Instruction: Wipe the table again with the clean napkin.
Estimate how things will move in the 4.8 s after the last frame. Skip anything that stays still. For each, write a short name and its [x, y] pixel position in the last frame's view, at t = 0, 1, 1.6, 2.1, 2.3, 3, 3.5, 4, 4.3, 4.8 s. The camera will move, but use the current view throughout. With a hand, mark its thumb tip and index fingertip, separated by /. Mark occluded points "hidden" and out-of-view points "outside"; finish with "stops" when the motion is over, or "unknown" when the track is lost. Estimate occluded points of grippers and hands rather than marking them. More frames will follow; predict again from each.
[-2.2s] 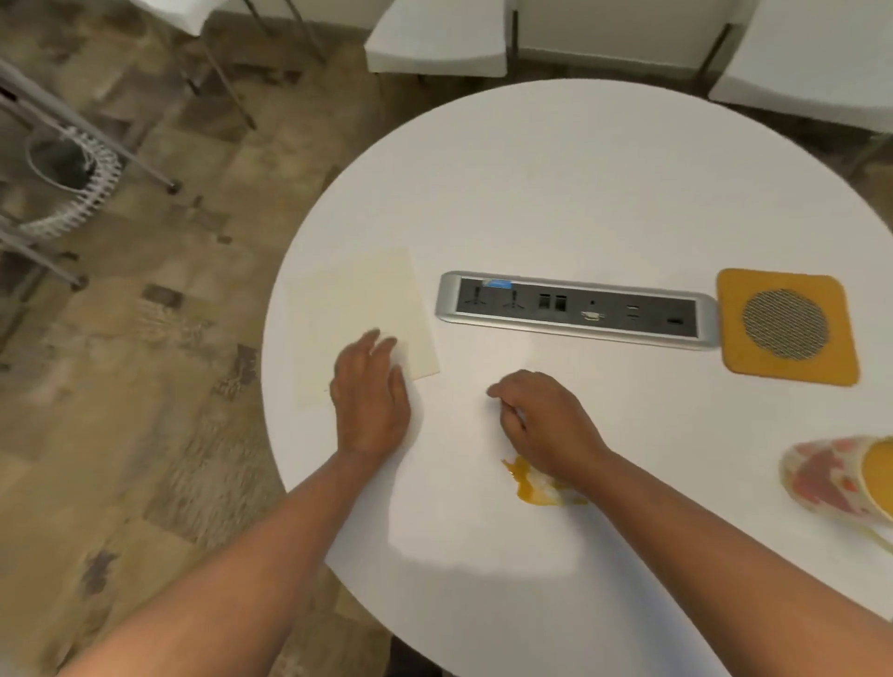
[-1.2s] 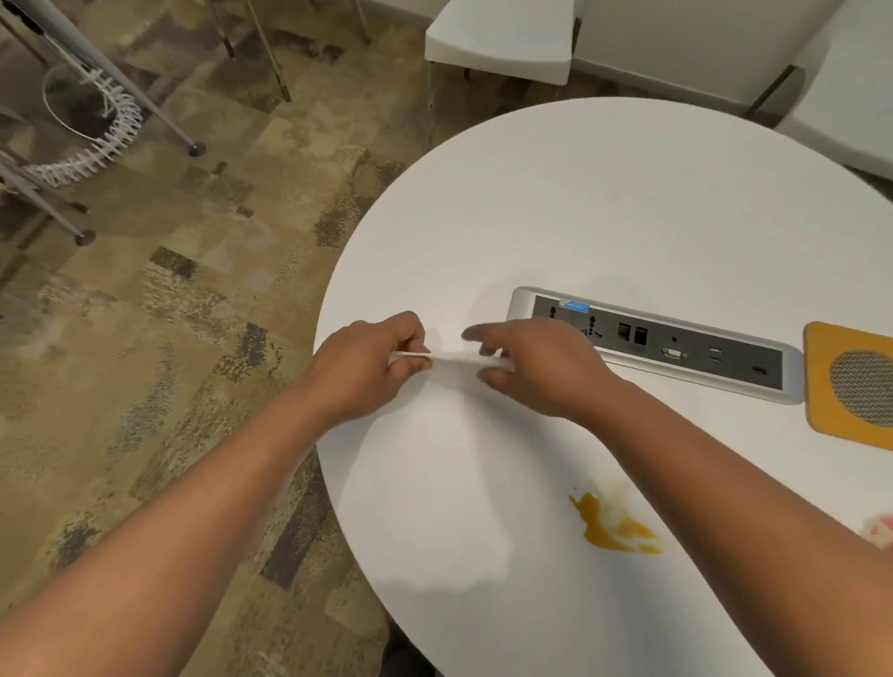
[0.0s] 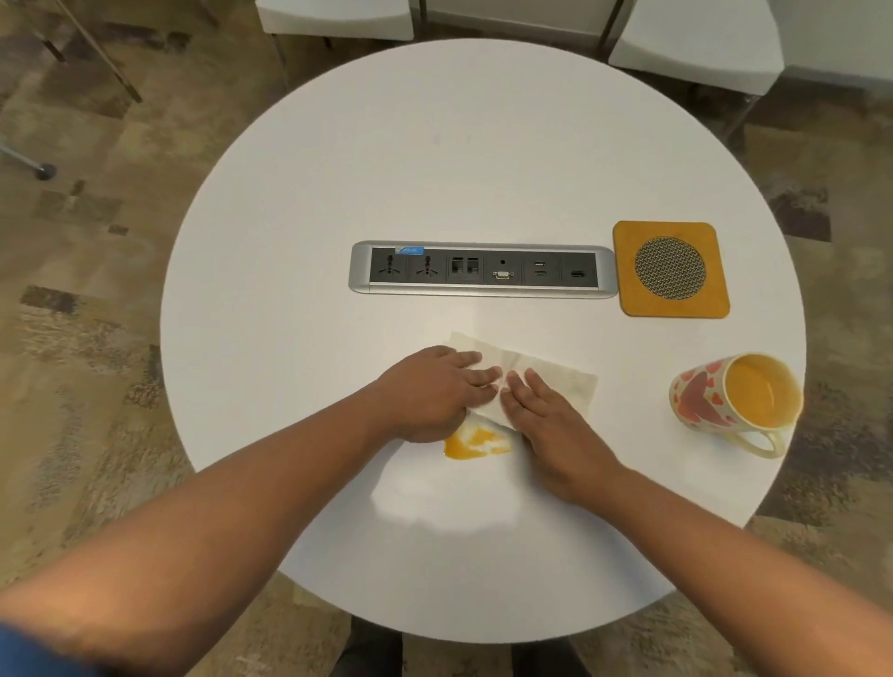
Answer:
white paper napkin: [516, 382] [472, 414] [456, 424] [455, 420] [455, 421] [451, 423] [460, 434] [457, 449] [460, 458] [519, 399]
left hand: [466, 401]/[500, 383] [351, 401]/[362, 363] stops
right hand: [533, 422]/[505, 380] [451, 425]/[466, 378] [437, 414]/[449, 378] [430, 417]/[437, 371] [429, 418]/[435, 371] [453, 460]/[424, 381] [466, 457]/[442, 426] [475, 493]/[450, 456] [479, 490]/[472, 494] [544, 393]/[526, 382]

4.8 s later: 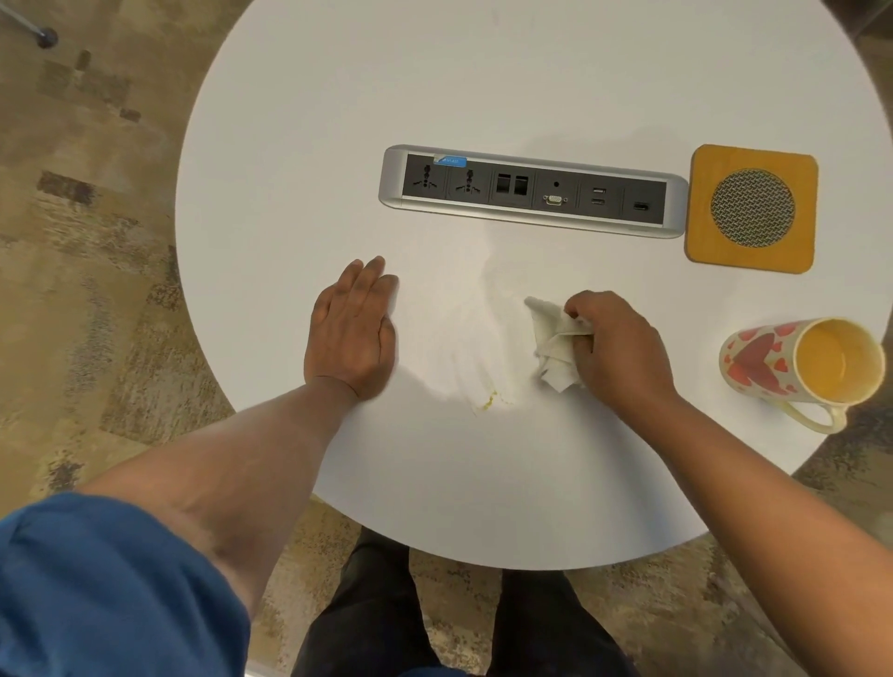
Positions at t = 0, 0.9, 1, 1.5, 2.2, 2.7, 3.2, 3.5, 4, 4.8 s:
white paper napkin: [558, 343] [515, 339] [465, 349] [536, 398] [566, 352] [568, 324] [560, 332] [567, 313] [535, 397] [525, 253]
right hand: [584, 339]/[567, 325] [530, 359]/[506, 335] [491, 372]/[466, 353] [562, 384]/[533, 370] [577, 367]/[577, 346] [589, 333]/[586, 343] [589, 343]/[579, 343] [586, 341]/[581, 335] [562, 425]/[556, 418] [537, 271]/[540, 278]

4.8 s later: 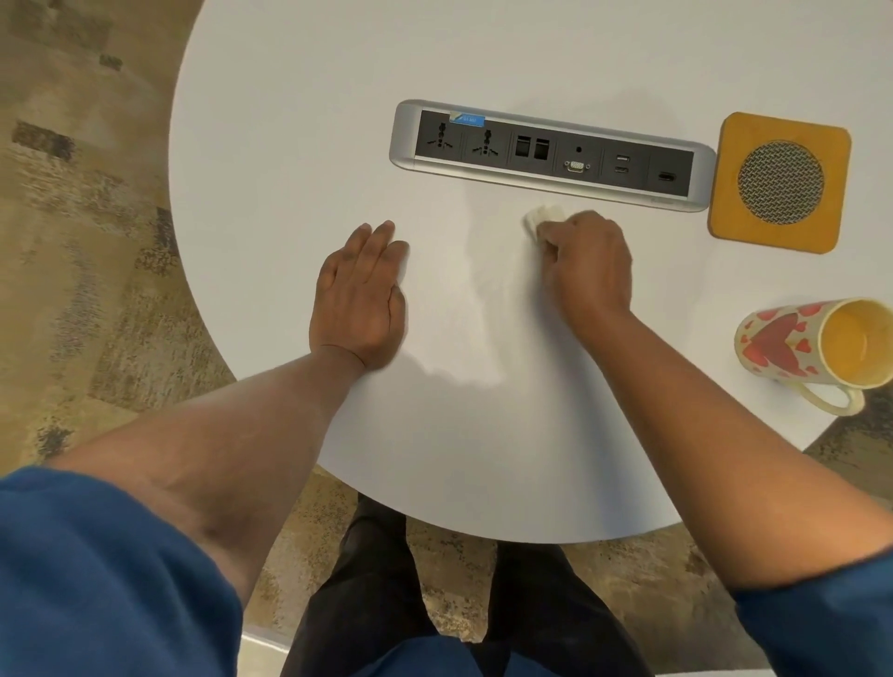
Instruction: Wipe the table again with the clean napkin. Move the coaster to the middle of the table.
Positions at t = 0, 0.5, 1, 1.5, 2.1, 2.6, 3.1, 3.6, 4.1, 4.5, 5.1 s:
white paper napkin: [543, 222] [547, 277] [593, 259] [630, 277] [524, 221] [528, 389] [438, 407] [541, 396] [726, 453] [742, 501] hidden
left hand: [386, 292]/[395, 249] [388, 293]/[395, 249] [387, 293]/[395, 251] [387, 292]/[396, 249] [384, 293]/[395, 249] [385, 291]/[397, 248] [388, 294]/[398, 259] [437, 295]/[457, 271] [604, 357]/[611, 329] [690, 397]/[689, 368] [703, 376]/[686, 377]
right hand: [555, 241]/[557, 250] [570, 293]/[555, 283] [612, 288]/[596, 278] [634, 316]/[624, 299] [509, 254]/[516, 255] [560, 401]/[543, 398] [473, 427]/[449, 413] [557, 429]/[539, 405] [723, 466]/[732, 453] [745, 506]/[748, 498] [764, 482]/[761, 474]

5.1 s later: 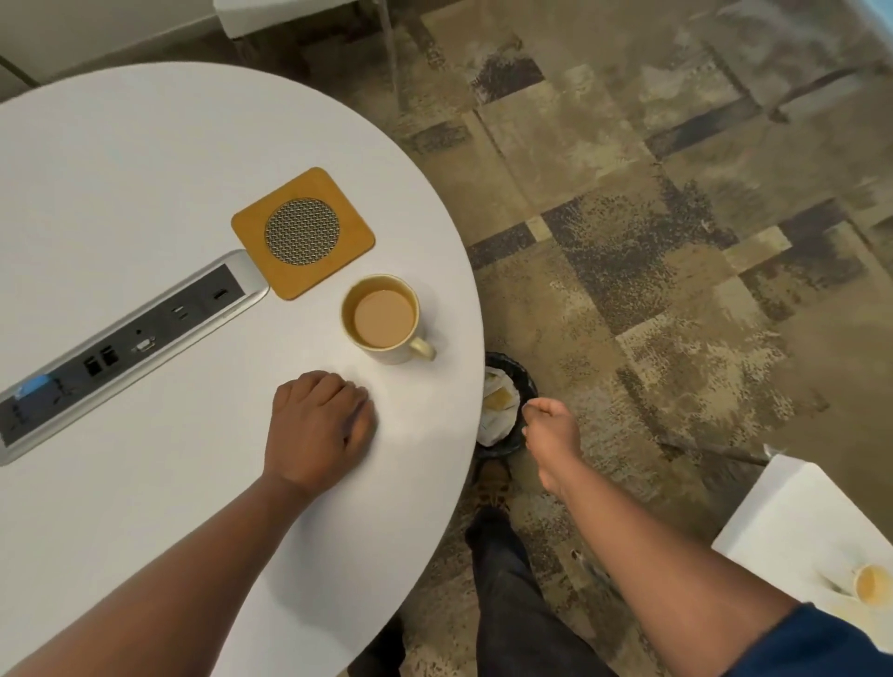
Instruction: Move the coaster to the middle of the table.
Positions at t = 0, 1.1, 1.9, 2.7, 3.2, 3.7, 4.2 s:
square wooden coaster with mesh center: [301, 232] [300, 231] [141, 295] [215, 489] [219, 490] [214, 491] [211, 492]
left hand: [359, 402]/[352, 411] [286, 295]/[263, 291] [72, 363]/[75, 367] [164, 547]/[167, 568] [167, 551]/[169, 566] [169, 549]/[167, 568] [189, 517]/[179, 493]
right hand: [529, 404]/[525, 399] [365, 224]/[371, 209] [219, 297]/[190, 270] [251, 490]/[271, 472] [258, 493]/[275, 465] [258, 489]/[272, 463] [325, 435]/[320, 435]

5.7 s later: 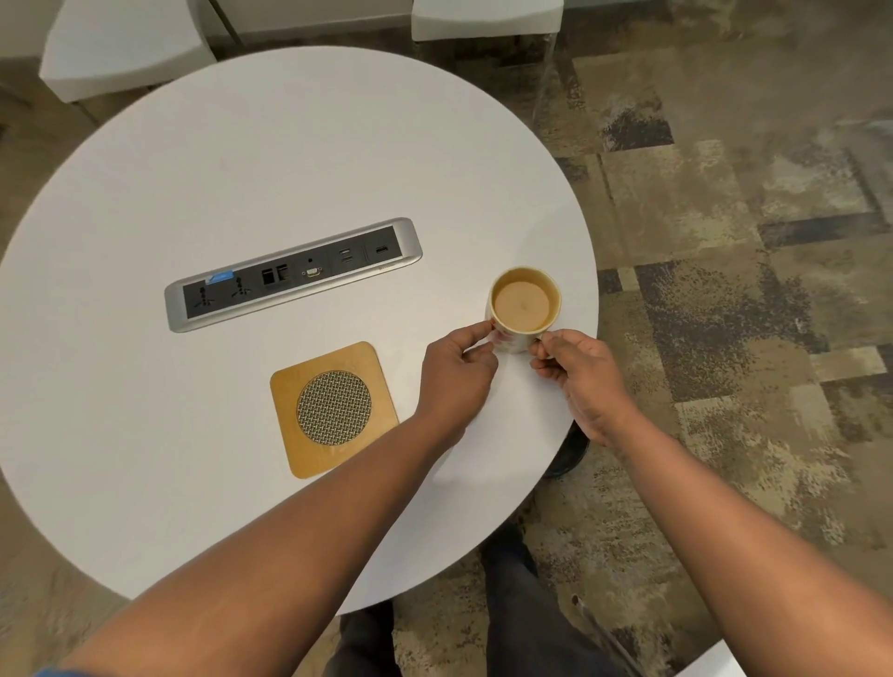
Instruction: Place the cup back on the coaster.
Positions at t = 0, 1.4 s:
heart-patterned mug: [523, 309] [296, 405]
left hand: [484, 355]/[496, 321] [270, 436]/[284, 412]
right hand: [543, 338]/[533, 351] [327, 443]/[312, 459]

